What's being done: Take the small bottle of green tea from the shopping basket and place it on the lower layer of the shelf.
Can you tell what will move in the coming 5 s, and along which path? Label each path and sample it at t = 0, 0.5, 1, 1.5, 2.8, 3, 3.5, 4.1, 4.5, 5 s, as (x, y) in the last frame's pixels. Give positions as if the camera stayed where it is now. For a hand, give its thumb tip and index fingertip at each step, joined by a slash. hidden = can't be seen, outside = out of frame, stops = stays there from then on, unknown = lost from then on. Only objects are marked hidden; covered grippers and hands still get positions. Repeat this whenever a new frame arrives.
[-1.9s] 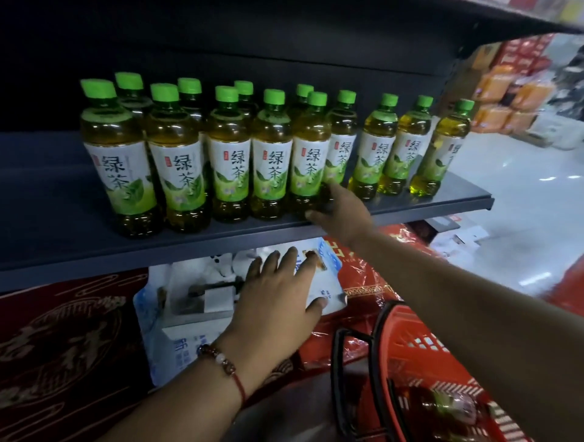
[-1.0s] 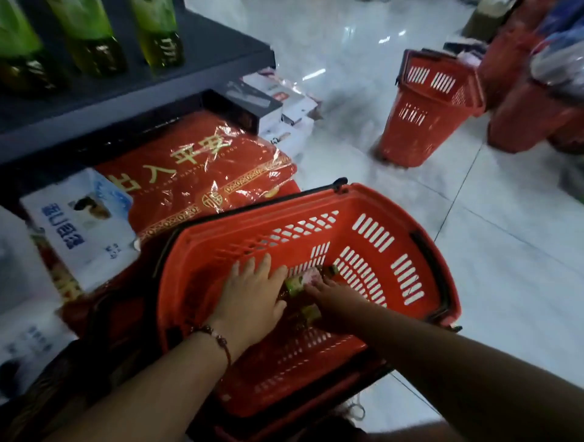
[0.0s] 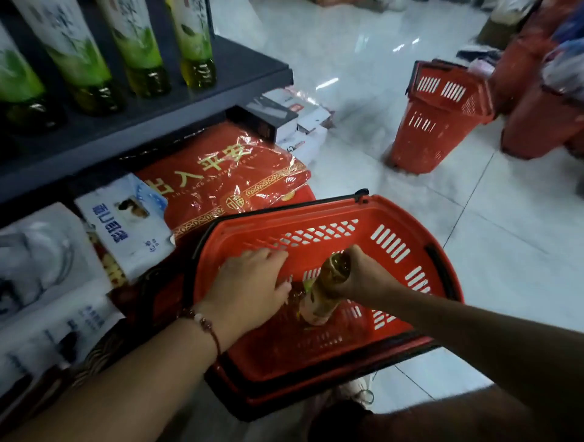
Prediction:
small green tea bottle: (324, 290) (253, 267) (248, 236) (241, 250) (251, 223) (249, 223) (186, 269) outside outside outside
small green tea bottle: hidden hidden hidden hidden (303, 287) (303, 288) (314, 273) (213, 202) (176, 218) (151, 219)
left hand: (294, 279)/(290, 247) (286, 269)/(269, 257) (275, 264)/(263, 231) (269, 246)/(255, 233) (270, 222)/(259, 219) (273, 215)/(259, 218) (212, 234)/(226, 252) (8, 286)/(89, 284) (24, 255)/(85, 248) outside/(31, 232)
right hand: (325, 288)/(337, 260) (304, 274)/(273, 298) (258, 268)/(239, 346) (292, 301)/(290, 251) (302, 267)/(287, 279) (300, 269)/(294, 281) (305, 245)/(289, 272) (179, 230)/(193, 217) (146, 261)/(163, 232) (127, 281)/(161, 229)

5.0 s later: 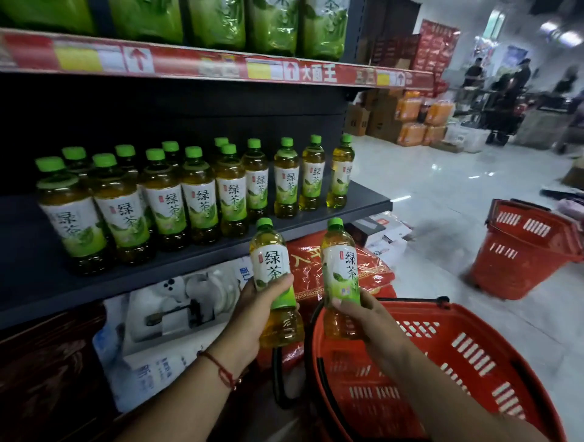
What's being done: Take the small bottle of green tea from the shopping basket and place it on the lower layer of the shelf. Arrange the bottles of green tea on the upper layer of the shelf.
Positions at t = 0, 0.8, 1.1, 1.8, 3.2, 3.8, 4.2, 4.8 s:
small green tea bottle: (274, 283) (191, 261) (187, 255) (226, 276) (293, 178) (295, 160) (298, 100) hidden
small green tea bottle: (340, 278) (271, 194) (262, 186) (262, 188) (262, 188) (262, 188) (262, 188) hidden
left hand: (298, 275)/(288, 273) (221, 264)/(209, 254) (218, 259)/(206, 249) (251, 274)/(245, 267) (247, 276)/(238, 252) (128, 174)/(110, 89) unknown
right hand: (330, 305)/(334, 286) (256, 220)/(271, 203) (256, 215)/(262, 202) (228, 315)/(235, 285) (290, 206)/(299, 194) (251, 183)/(239, 89) outside outside

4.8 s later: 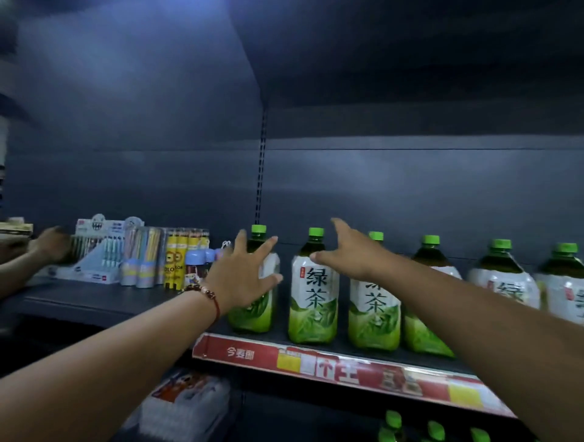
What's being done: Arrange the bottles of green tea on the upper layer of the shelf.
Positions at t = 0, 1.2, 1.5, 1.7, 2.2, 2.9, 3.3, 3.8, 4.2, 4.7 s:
large green tea bottle: (314, 292) (288, 290) stops
large green tea bottle: (375, 299) (375, 299) (375, 299) (373, 296) (352, 298) (338, 296) stops
large green tea bottle: (432, 301) (432, 301) (432, 301) (432, 301) (432, 301) (432, 301) (432, 301) (432, 301) (405, 301) (394, 301)
left hand: (282, 274)/(275, 232) (258, 263)/(263, 241) (276, 268)/(268, 233) (287, 294)/(292, 241) (287, 292)/(289, 240) (304, 298)/(301, 246) (345, 310)/(345, 241) stops
right hand: (311, 253)/(333, 214) (279, 234)/(297, 240) (325, 221)/(349, 208) (353, 248)/(374, 236) (338, 252)/(349, 241) (326, 252)/(335, 243) (388, 247)/(416, 214) (410, 263)/(428, 259) (383, 262)/(398, 255) (373, 262)/(390, 251)

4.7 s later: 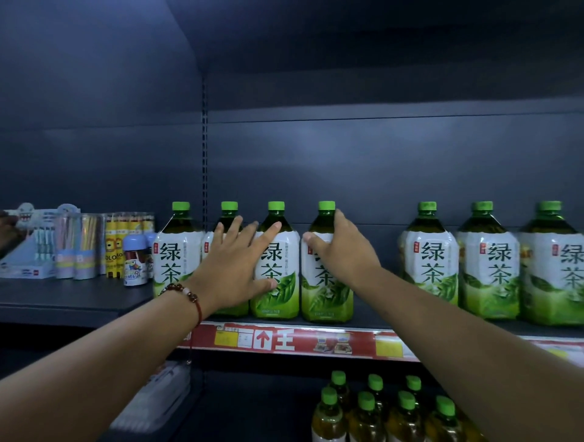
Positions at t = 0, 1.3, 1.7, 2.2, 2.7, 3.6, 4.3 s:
large green tea bottle: (428, 264) (384, 269) stops
large green tea bottle: (487, 266) (487, 266) (487, 266) (484, 268) (450, 270) (445, 269) (445, 269)
large green tea bottle: (552, 268) (552, 268) (552, 268) (552, 268) (552, 268) (552, 268) (500, 271)
left hand: (281, 278)/(277, 215) (347, 278)/(343, 215) (348, 270)/(343, 214) (409, 249)/(394, 205) (409, 249)/(393, 206) (471, 260)/(456, 211) (460, 263)/(456, 216)
right hand: (305, 230)/(325, 219) (353, 231)/(378, 222) (359, 229)/(372, 224) (454, 233)/(497, 197) (432, 225)/(442, 217) (482, 208)/(499, 193) (474, 225)/(490, 223)

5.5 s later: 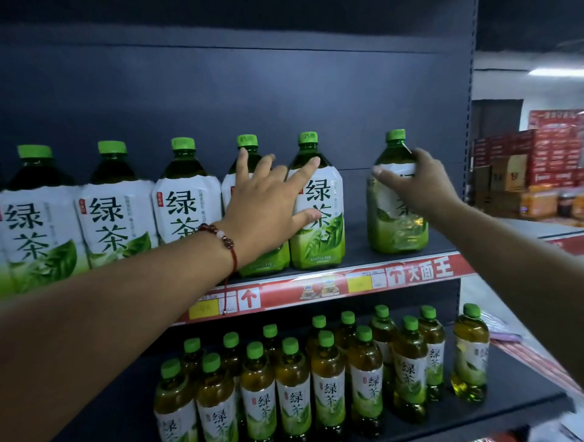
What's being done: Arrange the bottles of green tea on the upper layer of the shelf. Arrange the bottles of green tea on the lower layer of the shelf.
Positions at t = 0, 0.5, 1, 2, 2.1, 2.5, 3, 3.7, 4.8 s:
large green tea bottle: (397, 197) (368, 202) (371, 205) hidden hidden hidden hidden hidden hidden
small green tea bottle: (175, 410) (175, 410) (175, 410) (181, 413) (184, 409) (125, 418) (38, 435) outside outside
small green tea bottle: (216, 406) (216, 406) (216, 406) (219, 409) (222, 403) (175, 413) (77, 430) (56, 438) (56, 438)
small green tea bottle: (193, 363) (193, 363) (193, 363) (193, 363) (193, 363) (193, 363) (193, 363) (193, 384) (100, 430)
left hand: (322, 207)/(314, 150) (322, 208)/(314, 151) (289, 321)/(283, 271) outside/(162, 434) outside/(170, 430) outside outside outside outside
right hand: (370, 165)/(399, 155) (342, 166)/(373, 149) (314, 297)/(317, 241) outside/(225, 429) outside/(234, 421) outside/(181, 435) outside (174, 437)/(197, 404) outside/(148, 425)

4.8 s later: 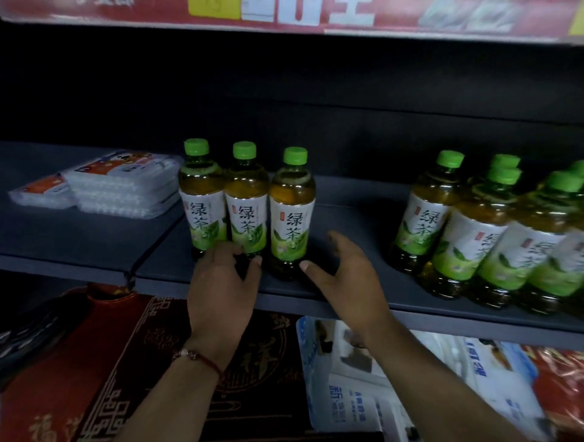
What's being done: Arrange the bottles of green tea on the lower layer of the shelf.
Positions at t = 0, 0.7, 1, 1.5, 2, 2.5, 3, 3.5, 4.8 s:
small green tea bottle: (427, 212) (423, 214) (393, 219) (356, 220) (335, 216) stops
small green tea bottle: (473, 234) (473, 234) (473, 234) (473, 234) (473, 234) (469, 232) (405, 227) (382, 224) (383, 224)
small green tea bottle: (499, 173) (499, 173) (499, 173) (499, 173) (499, 173) (499, 173) (499, 173) (499, 173) (435, 233)
left hand: (258, 259)/(242, 252) (318, 256)/(310, 202) (298, 253)/(303, 200) (281, 247)/(257, 204) (294, 259)/(271, 235) (344, 280)/(339, 231) (341, 284)/(344, 231) (348, 283)/(344, 232) (393, 278)/(392, 227)
right hand: (303, 261)/(326, 228) (415, 171)/(468, 143) (391, 168)/(401, 167) (331, 268)/(349, 236) (313, 269)/(335, 241) (441, 262)/(476, 241) (380, 256)/(417, 240) (364, 257)/(393, 232) (447, 175)/(467, 161)

